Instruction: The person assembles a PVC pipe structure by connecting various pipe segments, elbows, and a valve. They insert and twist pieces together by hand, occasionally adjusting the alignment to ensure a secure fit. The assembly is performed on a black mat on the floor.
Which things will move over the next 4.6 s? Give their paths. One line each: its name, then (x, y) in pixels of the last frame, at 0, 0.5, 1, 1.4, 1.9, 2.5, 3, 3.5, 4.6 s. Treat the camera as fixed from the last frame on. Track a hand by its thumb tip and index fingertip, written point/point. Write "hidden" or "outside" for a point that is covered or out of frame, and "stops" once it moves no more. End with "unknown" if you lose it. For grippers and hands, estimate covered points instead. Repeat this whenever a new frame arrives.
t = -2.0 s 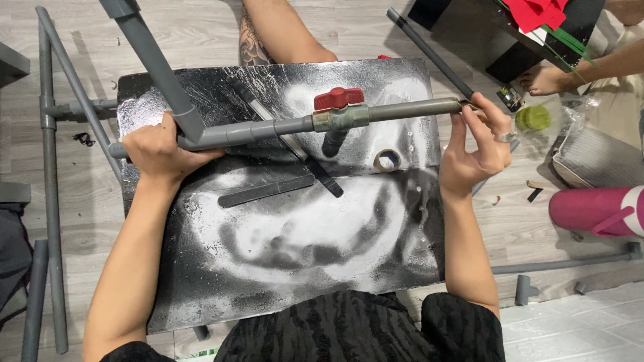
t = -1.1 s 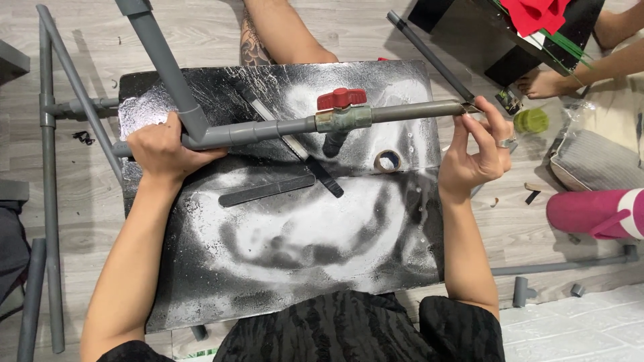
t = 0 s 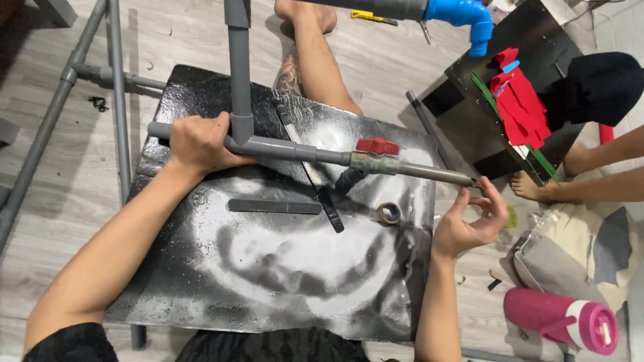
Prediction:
grey PVC pipe frame with blue tap: (240, 65) (236, 63) (242, 123) (262, 120) (258, 108) (258, 155) (249, 133) (271, 170) (250, 108)
pipe section with red-handled valve: (375, 162) (427, 117) (435, 35) (473, 111) (458, 146) (459, 159) (463, 146) (461, 154) (445, 93)
left hand: (266, 154)/(222, 132) (288, 156)/(261, 134) (315, 200)/(301, 175) (299, 204)/(299, 176) (305, 199)/(289, 160) (314, 203)/(279, 219) (312, 205)/(284, 206) (317, 212)/(294, 208) (306, 193)/(288, 168)
right hand: (467, 182)/(487, 185) (447, 171)/(485, 162) (347, 200)/(365, 146) (419, 140)/(407, 127) (482, 134)/(442, 146) (480, 149)/(441, 157) (481, 141)/(440, 142) (393, 141)/(392, 176) (361, 161)/(369, 126)

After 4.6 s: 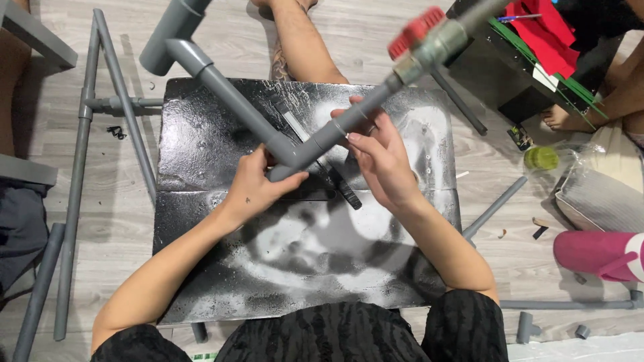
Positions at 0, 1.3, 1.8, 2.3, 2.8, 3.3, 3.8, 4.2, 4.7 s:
grey PVC pipe frame with blue tap: (233, 103) (236, 91) (245, 86) (252, 94) (259, 114) (253, 116) (244, 95) (248, 98) (239, 91)
pipe section with red-handled valve: (428, 52) (367, 107) (365, 88) (359, 90) (346, 71) (344, 75) (301, 34) (284, 30) (228, 21)
left hand: (305, 178)/(284, 156) (260, 140)/(243, 118) (265, 128)/(250, 111) (272, 130)/(254, 119) (272, 133)/(254, 133) (274, 156)/(279, 113) (273, 123)/(265, 127) (274, 123)/(275, 113) (255, 113)/(262, 123)
right hand: (350, 137)/(354, 101) (390, 106)/(389, 95) (484, 56)/(498, 38) (345, 82)/(353, 41) (356, 166)/(373, 118) (372, 135)/(367, 103) (370, 114)/(361, 81) (368, 103)/(358, 72) (381, 145)/(370, 150)

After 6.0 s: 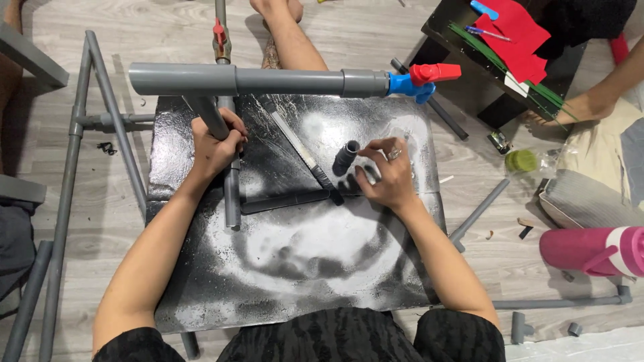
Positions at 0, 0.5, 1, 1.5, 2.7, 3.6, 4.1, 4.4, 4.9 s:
grey PVC pipe frame with blue tap: (206, 111) (210, 92) (194, 40) (234, 44) (222, 56) (223, 83) (227, 80) (207, 79) (214, 93)
pipe section with red-handled valve: (221, 44) (223, 28) (244, 9) (318, 50) outside (232, 18) (220, 19) (246, 21) (259, 31)
left hand: (240, 129)/(240, 135) (239, 123)/(239, 125) (238, 92)/(231, 80) (264, 113)/(261, 94) (257, 89)/(248, 95) (255, 103)/(243, 112) (254, 96)/(244, 106) (238, 96)/(235, 98) (230, 95)/(221, 101)
right hand: (358, 162)/(359, 151) (360, 159)/(353, 148) (376, 149)/(369, 143) (379, 126)/(386, 100) (385, 121)/(386, 119) (383, 122)/(385, 120) (382, 121)/(385, 120) (387, 121)/(389, 117) (387, 123)/(389, 121)

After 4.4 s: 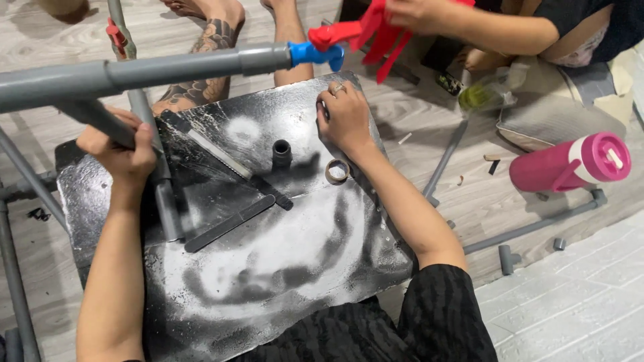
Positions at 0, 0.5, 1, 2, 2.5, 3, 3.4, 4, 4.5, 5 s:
grey PVC pipe frame with blue tap: (103, 121) (122, 132) (45, 113) (76, 124) (73, 129) (78, 133) (74, 133) (130, 130) (149, 149) (160, 157)
pipe section with red-handled valve: (122, 42) (147, 48) (92, 63) (92, 40) (101, 43) (100, 46) (94, 51) (210, 74) (226, 54) (244, 34)
left hand: (147, 128)/(145, 131) (142, 128)/(133, 137) (90, 116)/(101, 119) (122, 123)/(124, 125) (124, 128)/(127, 129) (123, 130)/(126, 135) (113, 133)/(119, 138) (170, 147)/(175, 151) (178, 161)/(190, 164) (191, 162)/(195, 168)
right hand: (321, 105)/(321, 100) (322, 107)/(323, 104) (321, 101)/(320, 99) (288, 27)/(295, 8) (279, 26)/(280, 22) (285, 36)/(283, 33) (322, 38)/outside (226, 64)/(187, 25) (242, 79)/(196, 48) (204, 97)/(200, 99)

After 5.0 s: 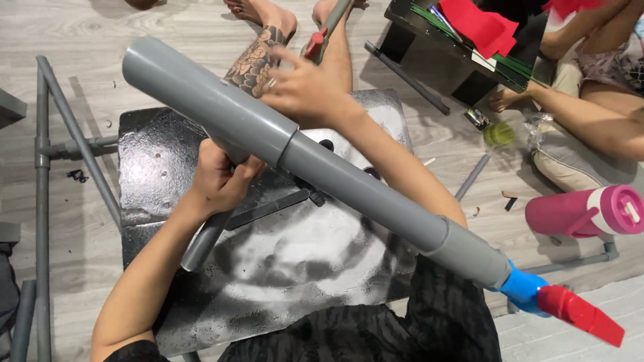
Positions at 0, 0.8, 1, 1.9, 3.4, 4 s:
grey PVC pipe frame with blue tap: (231, 146) (195, 111) (127, 104) (135, 144) (229, 110) (244, 114)
pipe section with red-handled valve: (316, 48) (399, 44) (434, 61) (524, 90) (362, 50) (362, 63)
left hand: (258, 155)/(258, 161) (239, 123)/(233, 145) (189, 117)/(184, 133) (179, 145)/(176, 168) (280, 120)/(276, 153) (287, 126)/(279, 157)
right hand: (268, 99)/(264, 99) (332, 85)/(329, 83) (365, 93)/(372, 92) (438, 89)/(447, 89) (296, 136)/(303, 135) (307, 152)/(310, 141)

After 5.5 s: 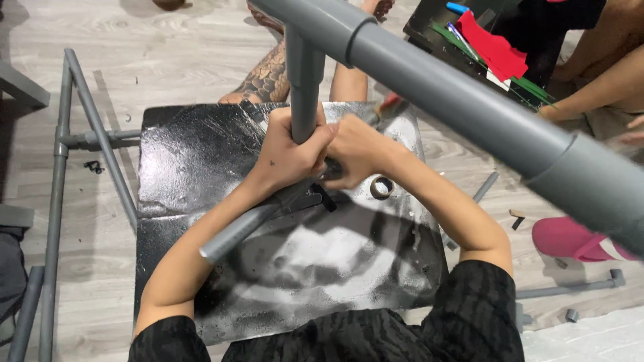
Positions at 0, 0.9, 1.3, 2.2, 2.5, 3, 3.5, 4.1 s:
grey PVC pipe frame with blue tap: (304, 96) (276, 77) (275, 97) (224, 83) (224, 90) (169, 106) (156, 124) (166, 132)
pipe section with red-handled valve: (387, 109) (371, 102) (383, 96) (390, 128) (385, 125) (325, 93) (275, 76) (277, 80)
hacksaw blade with black taped handle: (320, 193) (320, 193) (320, 193) (320, 193) (320, 193) (320, 193) (302, 149) (309, 144)
left hand: (330, 119)/(321, 149) (314, 102)/(308, 132) (315, 96)/(290, 129) (258, 68)/(257, 89) (267, 92)/(262, 97) (210, 103)/(215, 139) (189, 118)/(203, 144) (197, 122)/(206, 144)
right hand: (324, 183)/(334, 157) (364, 109)/(348, 104) (369, 93)/(371, 99) (361, 124)/(352, 118) (355, 127)/(349, 120) (343, 152)/(348, 155) (336, 194)/(343, 189) (343, 181)/(347, 175)

